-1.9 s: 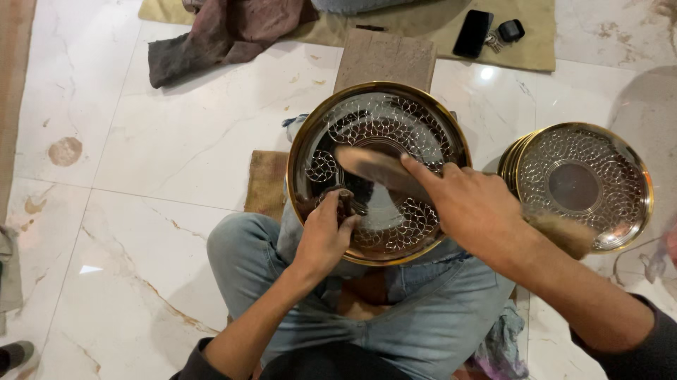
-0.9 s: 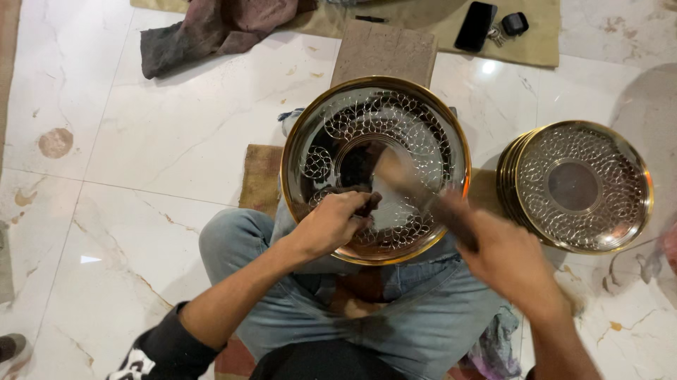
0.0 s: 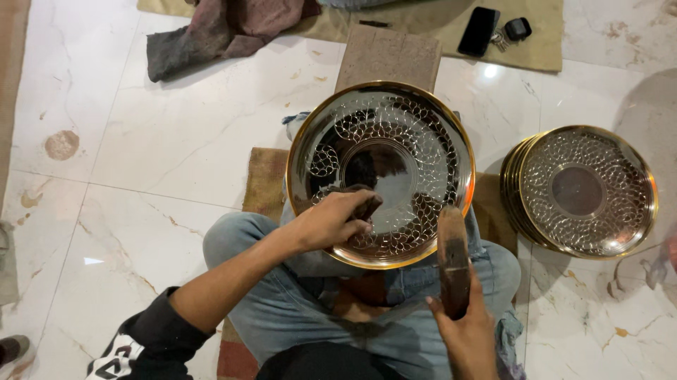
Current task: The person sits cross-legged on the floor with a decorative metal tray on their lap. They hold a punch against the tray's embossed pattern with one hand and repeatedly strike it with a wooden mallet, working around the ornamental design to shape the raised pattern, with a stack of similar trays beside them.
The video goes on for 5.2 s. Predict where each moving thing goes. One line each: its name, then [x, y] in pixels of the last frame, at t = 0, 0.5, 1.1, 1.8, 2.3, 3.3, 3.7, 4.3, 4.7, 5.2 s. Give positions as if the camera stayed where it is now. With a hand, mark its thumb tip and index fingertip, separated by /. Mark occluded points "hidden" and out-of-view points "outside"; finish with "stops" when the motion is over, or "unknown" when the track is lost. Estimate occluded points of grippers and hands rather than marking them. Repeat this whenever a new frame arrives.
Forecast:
wooden mallet: [457, 290] [462, 230] [410, 179] [444, 184] [443, 182] [445, 319] [483, 252] [458, 219] [458, 220] [460, 294]
small metal punch: [368, 208] [366, 205] [331, 215] [332, 215] [352, 208] [385, 211] [363, 209] [336, 205] [337, 208] [358, 197]
left hand: [368, 227]/[379, 197] [365, 225]/[372, 202] [345, 223]/[331, 214] [346, 222]/[336, 211] [357, 222]/[357, 198] [378, 233]/[398, 217] [360, 230]/[371, 205] [349, 223]/[342, 198] [350, 223]/[345, 197] [373, 217]/[373, 190]
right hand: [430, 301]/[469, 262] [442, 245]/[462, 185] [414, 207]/[372, 139] [435, 193]/[377, 162] [446, 205]/[428, 140] [422, 328]/[464, 292] [448, 261]/[495, 222] [451, 229]/[416, 177] [440, 232]/[414, 183] [438, 305]/[468, 258]

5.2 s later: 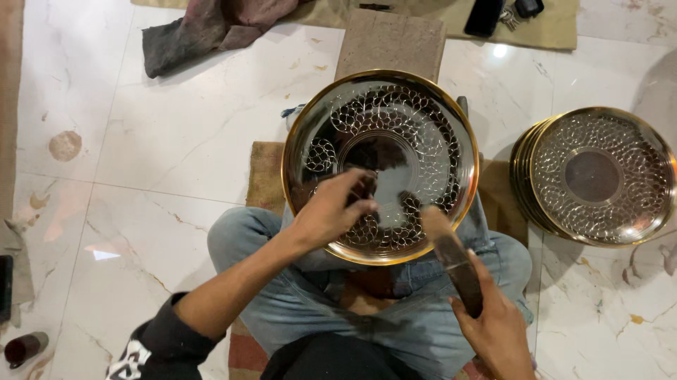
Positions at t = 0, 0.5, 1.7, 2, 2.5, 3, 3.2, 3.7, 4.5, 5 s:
wooden mallet: [469, 285] [501, 202] [381, 137] [470, 186] [489, 242] [450, 301] [473, 275] [454, 251] [443, 186] [438, 184]
small metal punch: [362, 190] [364, 201] [331, 218] [341, 220] [387, 224] [396, 234] [337, 173] [332, 178] [323, 203] [314, 212]
left hand: [377, 210]/[377, 182] [369, 219]/[371, 190] [347, 220]/[335, 212] [353, 218]/[343, 215] [384, 240]/[391, 224] [385, 242]/[404, 234] [353, 189]/[352, 169] [346, 191]/[337, 162] [331, 209]/[327, 198] [331, 214]/[316, 204]
right hand: [446, 296]/[477, 249] [460, 214]/[506, 167] [387, 169]/[376, 87] [424, 192]/[377, 162] [464, 255]/[499, 198] [436, 310]/[467, 274] [439, 280]/[490, 251] [422, 262]/[465, 213] [432, 192]/[385, 143] [419, 178]/[376, 140]

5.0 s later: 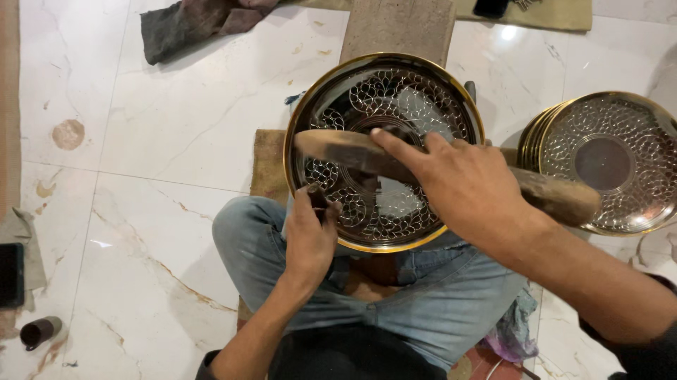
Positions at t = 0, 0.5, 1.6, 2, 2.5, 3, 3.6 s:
wooden mallet: [444, 172] [433, 165] [489, 247] [455, 157] [476, 184] [359, 134] [440, 169]
small metal punch: [318, 201] [325, 197] [354, 189] [351, 189] [322, 205] [320, 207] [341, 195]
left hand: [336, 202]/[320, 193] [340, 203]/[328, 194] [363, 206]/[359, 177] [353, 204]/[352, 183] [336, 206]/[325, 202] [337, 206]/[323, 202] [350, 202]/[345, 194]
right hand: [425, 167]/[381, 128] [424, 172]/[368, 132] [467, 263]/[506, 209] [442, 189]/[461, 111] [418, 188]/[355, 144] [366, 165]/[345, 81] [444, 184]/[397, 123]

